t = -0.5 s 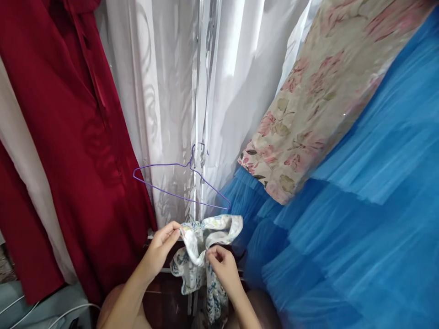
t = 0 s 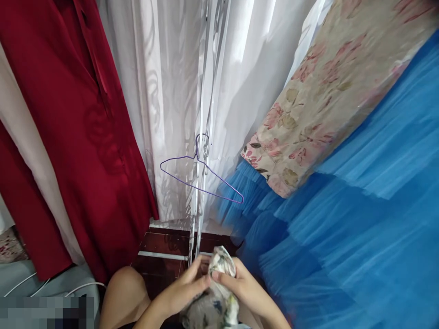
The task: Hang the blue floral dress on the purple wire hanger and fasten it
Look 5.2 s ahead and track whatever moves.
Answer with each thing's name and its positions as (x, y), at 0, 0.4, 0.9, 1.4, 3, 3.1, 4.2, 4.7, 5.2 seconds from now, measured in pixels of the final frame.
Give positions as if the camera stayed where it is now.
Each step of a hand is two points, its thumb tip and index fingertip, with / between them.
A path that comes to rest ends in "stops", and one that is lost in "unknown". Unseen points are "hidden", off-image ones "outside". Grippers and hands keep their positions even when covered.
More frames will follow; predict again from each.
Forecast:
blue floral dress: (216, 294) (233, 300) (226, 245) (189, 241) (190, 227) (192, 229) (149, 278) (129, 280) (203, 239)
purple wire hanger: (199, 172) (199, 172) (199, 172) (199, 172) (194, 164) (195, 164) (134, 200) (179, 225) (226, 164)
right hand: (214, 272)/(215, 275) (253, 295)/(270, 296) (241, 182)/(245, 184) (209, 173)/(210, 175) (219, 190)/(216, 184) (241, 191)/(230, 188) unknown

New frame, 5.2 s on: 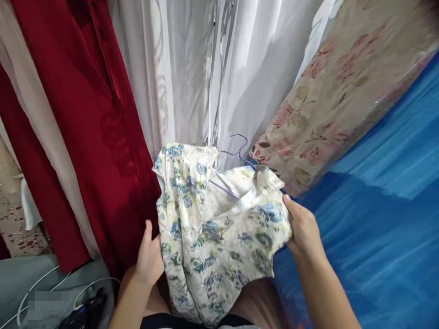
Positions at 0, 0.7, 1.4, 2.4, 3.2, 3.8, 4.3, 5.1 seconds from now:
blue floral dress: (213, 238) (211, 243) (208, 245) (207, 244) (218, 231) (221, 236) (221, 230) (222, 229)
purple wire hanger: (235, 164) (215, 171) (219, 172) (218, 171) (226, 170) stops
left hand: (164, 224)/(176, 220) (184, 286)/(182, 276) (193, 291)/(187, 285) (185, 295)/(184, 284) (219, 265)/(233, 265) (223, 225)/(227, 226) (216, 170)/(216, 172) (215, 192)/(217, 193)
right hand: (279, 198)/(274, 200) (280, 197)/(279, 192) (214, 266)/(215, 272) (220, 259)/(219, 271) (230, 270)/(230, 279) (219, 270)/(229, 285) (214, 281)/(223, 293) (213, 280)/(222, 295)

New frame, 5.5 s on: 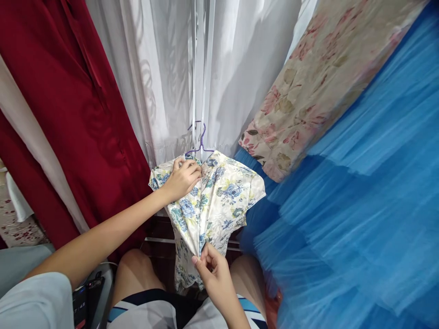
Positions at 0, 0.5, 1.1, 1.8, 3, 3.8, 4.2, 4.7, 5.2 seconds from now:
blue floral dress: (206, 210) (207, 211) (197, 216) (191, 205) (185, 269) (212, 258) (197, 250) (183, 211) (185, 208)
left hand: (199, 178)/(201, 180) (202, 161)/(202, 163) (194, 173)/(200, 176) (159, 147)/(158, 145) (203, 223)/(203, 224) (177, 270)/(177, 259) (147, 230)/(146, 244) (155, 174)/(154, 174) (177, 161)/(176, 158)
right hand: (195, 257)/(204, 268) (205, 247)/(210, 254) (202, 169)/(200, 178) (204, 189)/(207, 200) (185, 264)/(182, 257) (238, 219)/(237, 214) (240, 213)/(237, 212) (213, 178)/(213, 181) (221, 181)/(219, 179)

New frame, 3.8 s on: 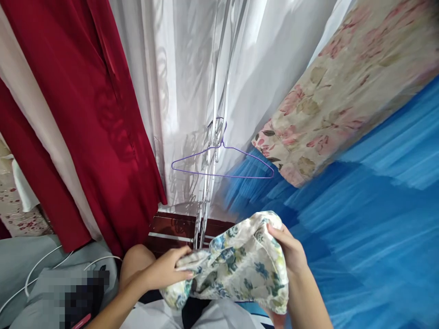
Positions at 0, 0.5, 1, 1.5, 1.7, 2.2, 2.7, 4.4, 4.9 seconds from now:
blue floral dress: (233, 265) (220, 256) (197, 212) (202, 210) (216, 207) (228, 219) (210, 213) hidden (200, 228)
purple wire hanger: (223, 162) (223, 162) (223, 162) (223, 162) (224, 156) (219, 154) (217, 153) hidden (213, 159)
left hand: (193, 274)/(191, 262) (165, 231)/(162, 246) (169, 172)/(167, 171) (196, 160)/(194, 156) (196, 161)/(193, 159) (191, 157)/(194, 154) (164, 164)/(164, 169) unknown
right hand: (265, 226)/(262, 220) (264, 219)/(260, 217) (230, 179)/(228, 182) (241, 184)/(237, 181) (265, 176)/(265, 169) unknown

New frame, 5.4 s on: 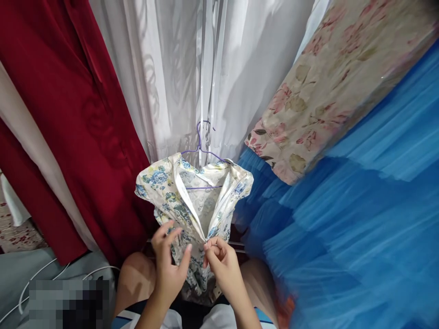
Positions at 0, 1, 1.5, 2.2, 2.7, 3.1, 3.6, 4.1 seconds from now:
blue floral dress: (195, 221) (205, 218) (202, 217) (195, 214) (197, 207) (200, 219) (198, 264) (234, 283)
left hand: (187, 243)/(178, 228) (204, 179)/(207, 179) (207, 164)/(209, 163) (201, 174)/(210, 168) (169, 155)/(167, 147) (153, 189)/(152, 185) (205, 224)/(202, 215) unknown
right hand: (205, 244)/(206, 250) (205, 255)/(212, 266) (212, 243)/(216, 251) (205, 175)/(203, 182) (204, 194)/(209, 203) (200, 210)/(205, 218) (212, 249)/(211, 245) (237, 241)/(245, 242)

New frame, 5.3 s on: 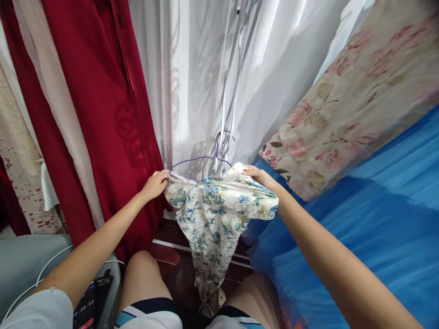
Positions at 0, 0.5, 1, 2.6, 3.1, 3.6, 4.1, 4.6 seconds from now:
blue floral dress: (214, 219) (208, 218) (211, 223) (154, 288) (191, 271) (215, 256) (211, 220) (218, 231)
purple wire hanger: (214, 164) (215, 162) (218, 161) (176, 238) (191, 232) (219, 196) (232, 157) (232, 159)
left hand: (167, 181)/(174, 180) (185, 155)/(188, 151) (194, 166)/(190, 161) (217, 217)/(212, 211) (224, 218)/(213, 210) unknown

